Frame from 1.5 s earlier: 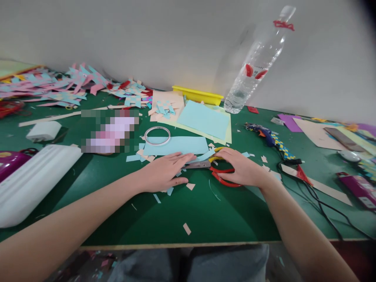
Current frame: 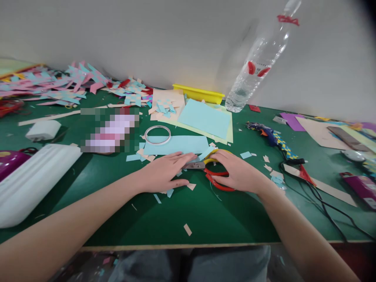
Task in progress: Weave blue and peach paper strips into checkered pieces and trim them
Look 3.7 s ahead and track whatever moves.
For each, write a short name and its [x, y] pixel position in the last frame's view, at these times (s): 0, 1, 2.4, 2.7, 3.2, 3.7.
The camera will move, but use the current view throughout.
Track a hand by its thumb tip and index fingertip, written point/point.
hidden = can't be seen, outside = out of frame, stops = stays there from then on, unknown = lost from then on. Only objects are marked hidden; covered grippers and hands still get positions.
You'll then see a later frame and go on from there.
scissors with red and yellow handles: [206, 167] [211, 167] [218, 164] stops
left hand: [189, 183]/[196, 157] [174, 164]/[175, 154] [174, 159]/[178, 155] [175, 158]/[179, 157] stops
right hand: [212, 176]/[207, 162] [217, 176]/[218, 167] [228, 173]/[222, 159] [227, 173]/[222, 159] [227, 171]/[221, 159] [226, 170]/[219, 157]

